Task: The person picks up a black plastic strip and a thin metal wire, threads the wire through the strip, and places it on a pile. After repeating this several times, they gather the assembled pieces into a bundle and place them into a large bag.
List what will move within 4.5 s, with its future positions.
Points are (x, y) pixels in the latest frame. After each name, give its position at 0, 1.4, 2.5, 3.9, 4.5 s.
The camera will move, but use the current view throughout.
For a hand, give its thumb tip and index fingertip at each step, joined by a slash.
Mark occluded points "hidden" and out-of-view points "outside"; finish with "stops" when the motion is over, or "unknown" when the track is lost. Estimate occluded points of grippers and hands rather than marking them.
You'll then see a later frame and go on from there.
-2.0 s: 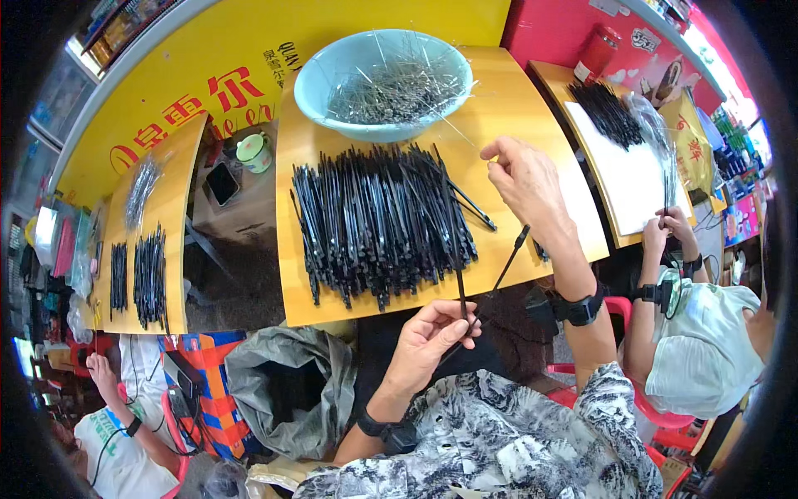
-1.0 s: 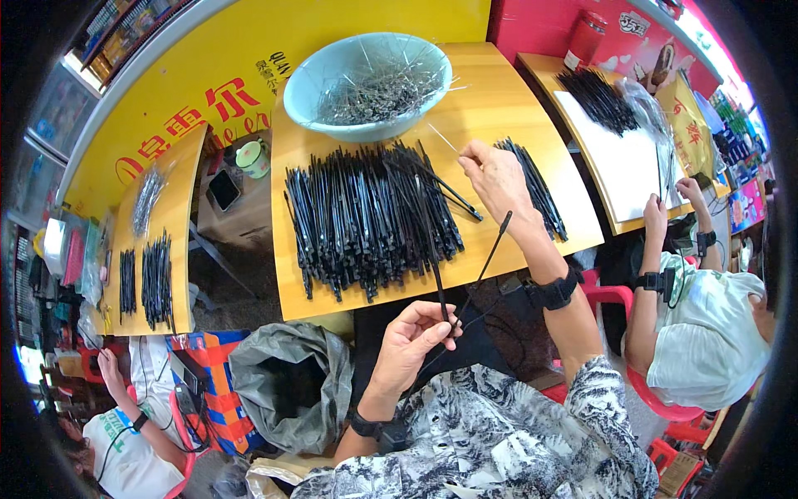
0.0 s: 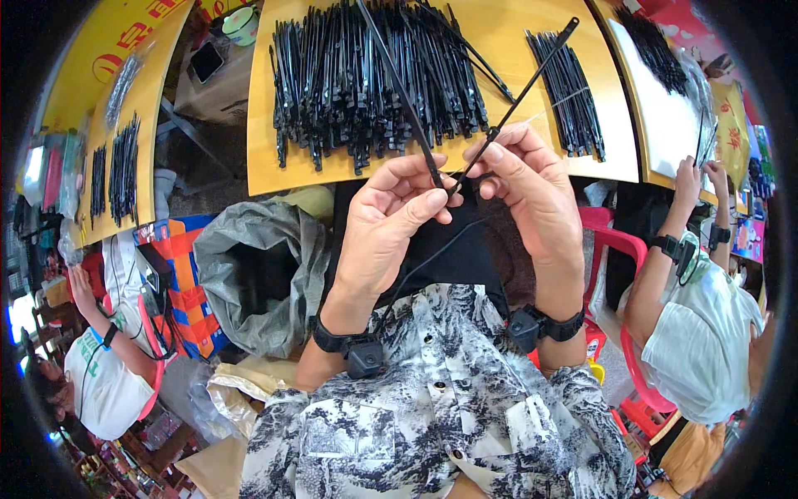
black hinged plastic strip: (418, 131) (414, 135) (443, 140) (564, 91) hidden
thin metal wire: (530, 119) (483, 121) (502, 109) hidden hidden
left hand: (439, 194)/(436, 163) (425, 192)/(432, 170) (452, 174)/(455, 167) (481, 188)/(495, 182) (475, 194)/(492, 187)
right hand: (498, 147)/(487, 143) (477, 145)/(470, 141) (498, 132)/(479, 125) (575, 92)/(583, 78) (517, 92)/(526, 76)

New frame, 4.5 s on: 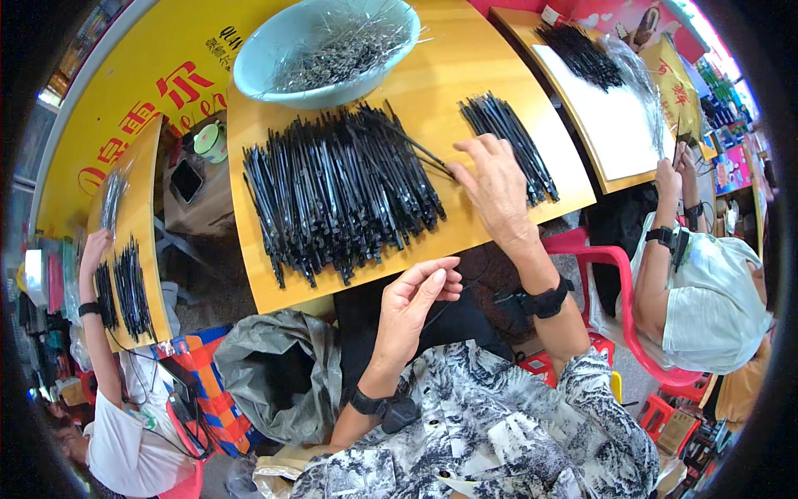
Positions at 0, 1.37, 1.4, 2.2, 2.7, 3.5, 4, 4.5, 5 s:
black hinged plastic strip: (419, 148) (346, 213) (346, 217) (372, 214) (376, 214) (377, 221) (389, 225) (395, 231) (391, 236)
thin metal wire: hidden hidden hidden hidden hidden hidden hidden (319, 44) (331, 55)
left hand: (440, 273)/(454, 261) (378, 258)/(380, 245) (381, 260)/(383, 248) (390, 267)/(397, 253) (391, 269)/(400, 254) (389, 273)/(398, 262) (404, 279)/(412, 268) (407, 287)/(415, 276) (407, 291)/(413, 276)
right hand: (458, 167)/(463, 149) (399, 100)/(402, 98) (394, 87)/(399, 85) (330, 46)/(334, 44) (333, 31)/(338, 31) (317, 45)/(320, 43) (330, 52)/(332, 49) (351, 62)/(357, 62) (363, 55)/(369, 54)

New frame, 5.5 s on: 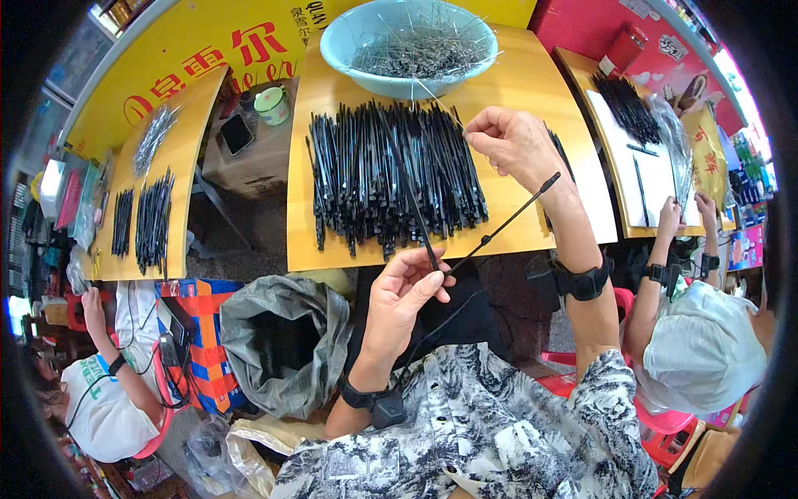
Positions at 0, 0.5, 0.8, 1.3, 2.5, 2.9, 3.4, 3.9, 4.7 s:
black hinged plastic strip: (419, 222) (410, 215) (411, 217) (415, 224) (398, 222) (405, 229) (459, 217) (455, 223) (549, 165)
thin metal wire: (443, 106) (498, 171) (492, 190) (489, 201) (483, 214) (490, 210) (496, 206) (484, 210) hidden
left hand: (437, 276)/(437, 253) (427, 269)/(427, 238) (429, 273)/(430, 241) (432, 278)/(434, 244) (420, 273)/(426, 254) (415, 267)/(415, 258) (444, 263)/(443, 257) (448, 259)/(448, 253) (488, 256)/(501, 251)
right hand: (476, 139)/(476, 139) (473, 213)/(473, 212) (466, 227)/(465, 226) (472, 232)/(470, 231) (466, 236)/(463, 238) (491, 231)/(476, 222) (486, 220)/(473, 224) (477, 233)/(472, 228) (543, 179)/(548, 168)

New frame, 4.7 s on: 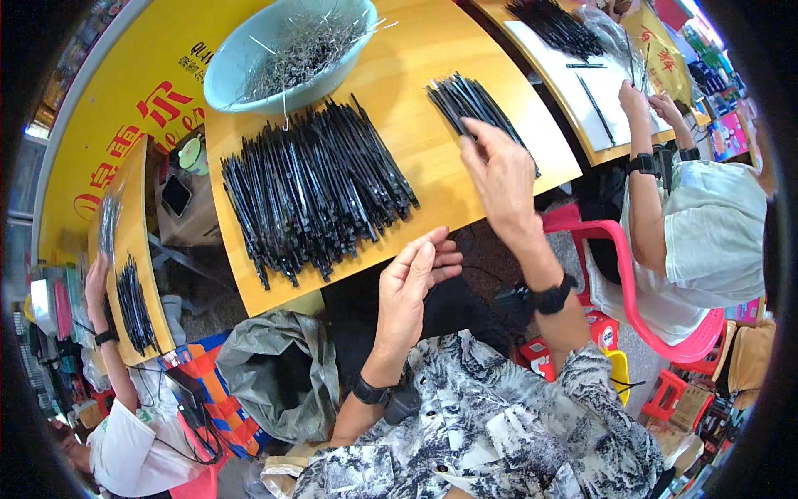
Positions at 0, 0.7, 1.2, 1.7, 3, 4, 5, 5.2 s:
thin metal wire: (284, 106) (284, 106) (290, 114) (327, 140) (386, 218) (433, 175) (422, 206) (418, 205)
black hinged plastic strip: hidden hidden hidden hidden (255, 203) (361, 239) (355, 231) (355, 232)
left hand: (429, 245)/(446, 233) (397, 260)/(418, 249) (375, 268)/(391, 255) (262, 211)/(248, 210) (283, 222)/(272, 231) (384, 289)/(378, 273) (384, 281)/(379, 258) (384, 285)/(378, 262)
right hand: (469, 140)/(472, 125) (311, 115)/(314, 133) (309, 124)/(306, 136) (348, 173)/(361, 177) (394, 227)/(398, 238) (413, 221)/(406, 220) (416, 228)/(408, 235) (416, 228)/(406, 233)

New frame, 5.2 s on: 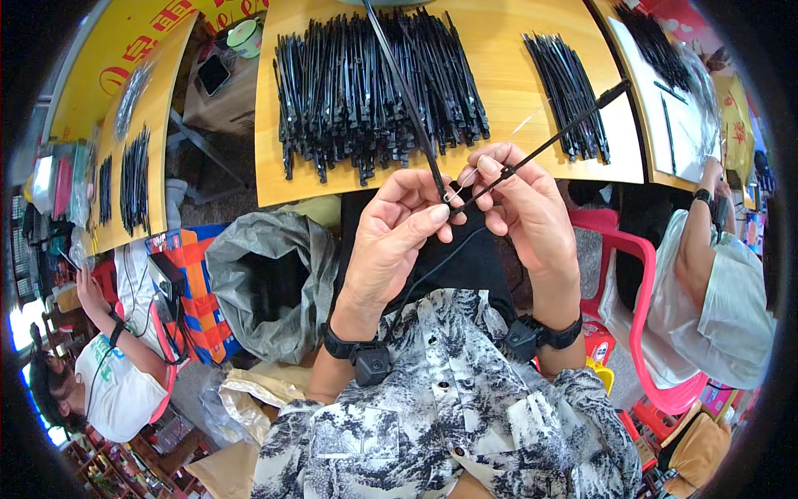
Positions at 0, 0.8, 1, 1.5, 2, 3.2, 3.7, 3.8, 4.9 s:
thin metal wire: (511, 135) (527, 139) (517, 142) (527, 142) (517, 117) hidden hidden hidden hidden
black hinged plastic strip: (425, 140) (428, 138) (427, 140) (445, 137) (461, 132) (565, 83) hidden hidden hidden
black hinged plastic strip: hidden hidden hidden hidden hidden hidden (433, 63) (432, 68) (473, 141)
left hand: (439, 210)/(439, 182) (434, 198)/(431, 182) (427, 198)/(424, 188) (455, 186)/(455, 181) (458, 179)/(465, 175) (494, 207)/(509, 204) (464, 189)/(481, 185) (461, 186)/(476, 180) (471, 174)/(489, 171)
right hand: (496, 160)/(479, 162) (500, 162)/(481, 158) (539, 150)/(511, 134) (524, 141)/(505, 144) (505, 156)/(494, 145) (574, 87)/(581, 82) (443, 81)/(457, 79) (443, 81)/(457, 82) (476, 102)/(477, 114)

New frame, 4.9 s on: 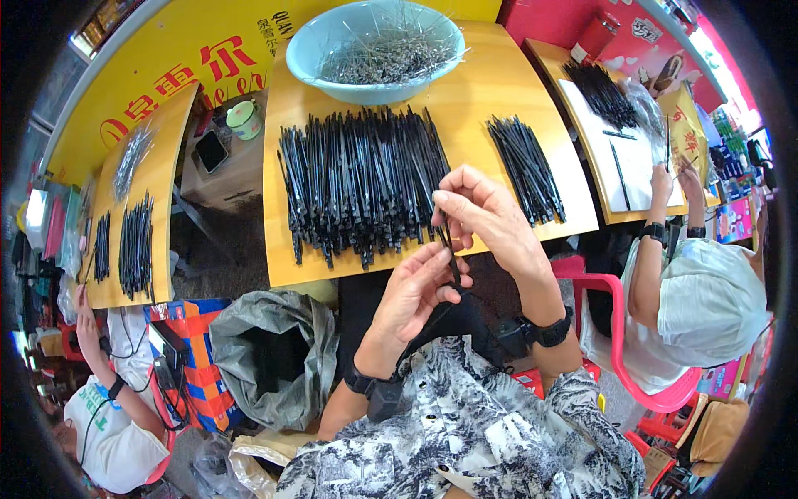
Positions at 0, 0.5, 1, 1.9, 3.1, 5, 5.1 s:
black hinged plastic strip: (444, 225) (412, 229) (410, 218) (435, 232) (446, 230) hidden hidden
thin metal wire: hidden hidden (367, 16) (398, 27) (418, 22) (431, 17) (429, 40)
left hand: (445, 251)/(458, 246) (419, 269)/(436, 260) (415, 266)/(433, 252) (442, 284)/(456, 264) (445, 292)/(457, 272) unknown
right hand: (445, 196)/(446, 204) (435, 118)/(448, 127) (403, 52)/(400, 51) (427, 49)/(427, 50) (441, 57)/(438, 53) (456, 38)/(460, 41) (481, 51)/(479, 54)

